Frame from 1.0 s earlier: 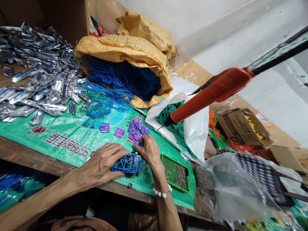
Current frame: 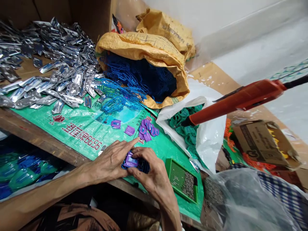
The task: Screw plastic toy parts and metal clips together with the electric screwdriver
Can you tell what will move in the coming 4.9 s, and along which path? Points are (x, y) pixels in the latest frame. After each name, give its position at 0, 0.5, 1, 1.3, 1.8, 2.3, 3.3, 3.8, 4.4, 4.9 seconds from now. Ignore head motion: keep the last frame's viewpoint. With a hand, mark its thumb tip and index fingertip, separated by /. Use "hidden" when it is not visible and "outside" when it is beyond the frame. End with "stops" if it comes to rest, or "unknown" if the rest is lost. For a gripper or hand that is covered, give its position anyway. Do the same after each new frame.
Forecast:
left hand: (129, 167)/(140, 140) (128, 167)/(140, 141) (128, 169)/(140, 143) (128, 168)/(140, 143) (125, 166)/(140, 146) (124, 165)/(135, 160) (130, 161)/(141, 151) (118, 160)/(137, 152) (120, 161)/(138, 154) (124, 162)/(139, 153)
right hand: (128, 168)/(131, 161) (127, 168)/(131, 158) (129, 167)/(133, 159) (129, 167)/(132, 160) (128, 168)/(132, 160) (128, 169)/(134, 157) (133, 171)/(141, 155) (170, 164)/(166, 157) (173, 127)/(176, 124) (174, 157)/(169, 154)

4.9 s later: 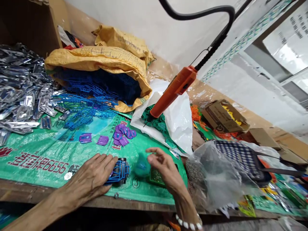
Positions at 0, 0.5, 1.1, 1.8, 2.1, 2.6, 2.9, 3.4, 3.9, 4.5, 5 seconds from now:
toy car body with blue lattice frame: (116, 171) (109, 171) (106, 172) (105, 169) (101, 169) (108, 206) (112, 219) outside outside (117, 167) (117, 167)
small purple plastic piece: hidden hidden hidden (103, 168) (100, 161) hidden hidden hidden hidden (115, 163) (115, 164)
shiny teal plastic shell: (141, 166) (132, 173) (117, 168) (118, 171) (118, 165) (123, 168) (126, 178) (120, 198) (120, 208) (128, 167) (128, 167)
left hand: (104, 176)/(118, 160) (98, 177)/(111, 160) (102, 178)/(114, 156) (102, 176)/(120, 169) (102, 176)/(118, 162) (112, 189)/(120, 196) (112, 203)/(119, 200) outside/(116, 193) outside/(110, 200) (114, 169)/(130, 164) (113, 167)/(130, 165)
right hand: (150, 153)/(146, 152) (132, 181)/(129, 167) (119, 183)/(120, 161) (113, 190)/(120, 158) (122, 184)/(129, 155) (119, 175)/(121, 170) (124, 190)/(128, 190) (122, 211)/(129, 211) (131, 217)/(126, 210) (182, 181)/(176, 179) (181, 171)/(177, 170)

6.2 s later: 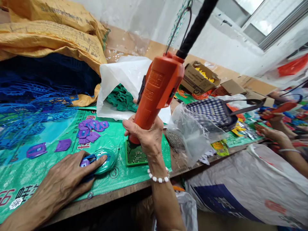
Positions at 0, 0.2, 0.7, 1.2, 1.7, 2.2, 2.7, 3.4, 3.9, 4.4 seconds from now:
toy car body with blue lattice frame: (90, 164) (89, 164) (89, 165) (89, 165) (89, 164) (96, 162) (99, 162) (98, 163) (94, 164) (91, 164)
small purple plastic piece: (85, 162) (85, 163) (84, 163) (84, 163) (84, 163) (91, 162) (95, 163) (94, 161) (90, 163) (87, 163)
orange electric screwdriver: (155, 96) (155, 98) (149, 101) (146, 101) (145, 101) (152, 74) (137, 78) (130, 91) (158, 101) (148, 110)
right hand: (120, 123)/(132, 115) (122, 121)/(134, 114) (117, 123)/(130, 115) (116, 126)/(128, 112) (116, 125)/(127, 113) (105, 111)/(120, 101) (97, 114)/(112, 111) (89, 125)/(108, 120) (124, 118)/(136, 118) (119, 126)/(130, 121)

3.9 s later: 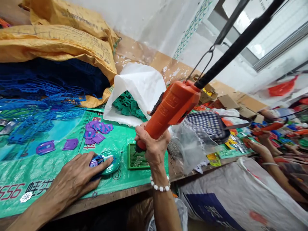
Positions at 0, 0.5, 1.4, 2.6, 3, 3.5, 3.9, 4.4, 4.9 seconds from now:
toy car body with blue lattice frame: (97, 164) (94, 164) (93, 164) (93, 163) (92, 163) (99, 162) (102, 163) stops
small purple plastic piece: (93, 163) (91, 163) (89, 163) (89, 163) (88, 163) (94, 162) (99, 161) stops
orange electric screwdriver: (167, 114) (155, 120) (153, 115) (156, 112) (153, 113) (183, 98) (156, 94) (148, 98) (150, 98)
left hand: (94, 170)/(110, 158) (94, 171)/(109, 159) (93, 172)/(107, 159) (94, 172)/(108, 160) (93, 172)/(107, 159) (98, 170)/(111, 157) (101, 170)/(114, 158) stops
right hand: (135, 126)/(144, 126) (128, 132)/(137, 127) (125, 132)/(137, 127) (129, 130)/(139, 124) (126, 132)/(136, 125) (132, 127)/(142, 123) (107, 131)/(117, 131) (105, 132)/(114, 138) (104, 133)/(113, 138)

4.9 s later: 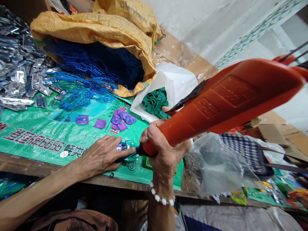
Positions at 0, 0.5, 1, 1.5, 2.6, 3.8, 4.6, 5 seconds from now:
orange electric screwdriver: (217, 103) (217, 105) (215, 110) (213, 131) (219, 119) (209, 87) (208, 86) (218, 91)
right hand: (148, 124)/(151, 131) (143, 129)/(146, 133) (147, 129)/(153, 134) (167, 134)/(171, 138) (166, 130)/(176, 128) (148, 110)/(164, 98) (145, 108)/(161, 100) (156, 110)/(167, 106)

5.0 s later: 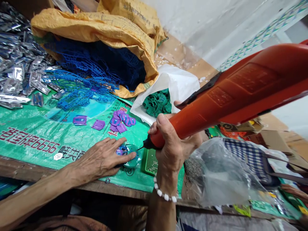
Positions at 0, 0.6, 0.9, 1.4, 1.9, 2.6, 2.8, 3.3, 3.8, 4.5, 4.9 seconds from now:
toy car body with blue lattice frame: (121, 152) (120, 154) (120, 154) (119, 155) (120, 155) (122, 154) (122, 154) (123, 154) (122, 154) (116, 155) (115, 155)
orange electric screwdriver: (227, 94) (227, 91) (224, 92) (226, 90) (225, 89) (222, 92) (220, 93) (213, 92) (241, 106) (241, 140) (217, 130)
left hand: (117, 160)/(135, 153) (115, 161)/(135, 152) (115, 159)/(135, 150) (115, 160)/(135, 150) (116, 161)/(136, 150) (118, 163)/(137, 153) (119, 163)/(137, 152) (119, 163)/(137, 152) (117, 160)/(136, 152) (114, 158)/(130, 149) (113, 157)/(126, 148)
right hand: (158, 113)/(169, 109) (157, 109)/(173, 101) (159, 107)/(168, 106) (158, 106)/(174, 101) (154, 109)/(169, 102) (153, 111)/(167, 105) (153, 112)/(166, 106) (146, 115)/(164, 106) (164, 117)/(170, 116) (176, 141)/(180, 144) (166, 137)/(174, 138)

